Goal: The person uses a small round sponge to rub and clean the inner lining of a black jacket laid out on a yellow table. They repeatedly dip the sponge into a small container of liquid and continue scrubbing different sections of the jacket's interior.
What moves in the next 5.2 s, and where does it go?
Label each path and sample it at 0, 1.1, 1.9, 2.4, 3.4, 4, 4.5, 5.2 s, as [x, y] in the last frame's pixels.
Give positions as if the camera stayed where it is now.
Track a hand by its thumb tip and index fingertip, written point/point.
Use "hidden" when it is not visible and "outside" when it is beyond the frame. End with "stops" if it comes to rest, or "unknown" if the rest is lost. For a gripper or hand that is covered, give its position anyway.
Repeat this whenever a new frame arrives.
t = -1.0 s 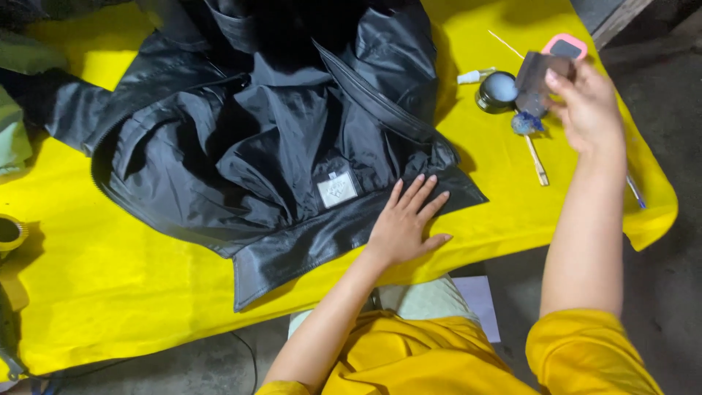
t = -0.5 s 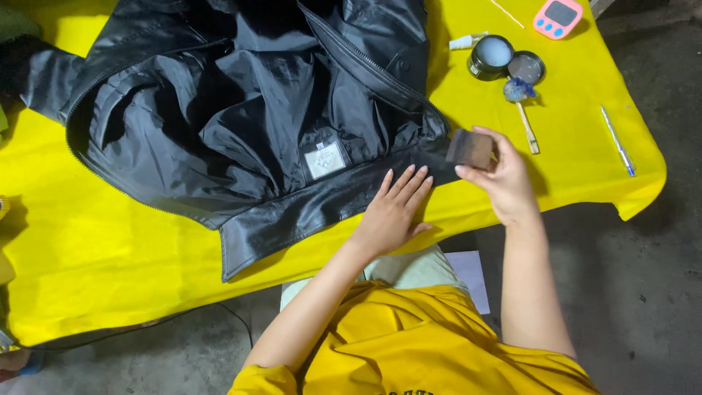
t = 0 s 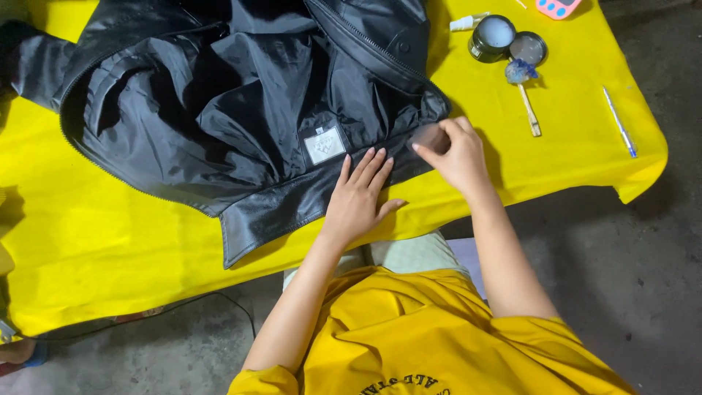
brown sponge: [430, 139] [443, 136] [447, 120] [432, 125] [423, 129] [430, 126] [422, 130] [413, 136]
left hand: [405, 201]/[394, 162] [431, 69]/[417, 38] [412, 147]/[424, 88] [406, 151]/[427, 91] [408, 179]/[407, 161] [397, 174]/[405, 162] [395, 176]/[404, 169] [395, 176]/[403, 170]
right hand: [414, 151]/[437, 129] [431, 139]/[448, 131] [432, 124]/[453, 107] [417, 131]/[434, 113] [411, 138]/[426, 120] [419, 131]/[437, 116] [410, 139]/[426, 123] [399, 144]/[415, 127]

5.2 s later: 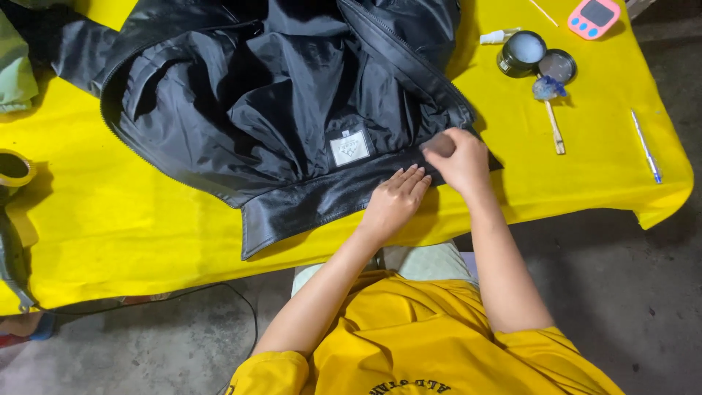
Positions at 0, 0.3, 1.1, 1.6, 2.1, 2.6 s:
brown sponge: [439, 146] [443, 144] [458, 146] [461, 155] [466, 153] [462, 175]
left hand: [420, 184]/[428, 179] [420, 184]/[427, 179] [417, 184]/[425, 178] [419, 183]/[421, 182] [432, 189]/[430, 175] [439, 199]/[442, 169]
right hand: [424, 152]/[441, 137] [429, 148]/[447, 135] [445, 156]/[461, 138] [447, 167]/[458, 148] [455, 159]/[470, 147] [453, 184]/[462, 165]

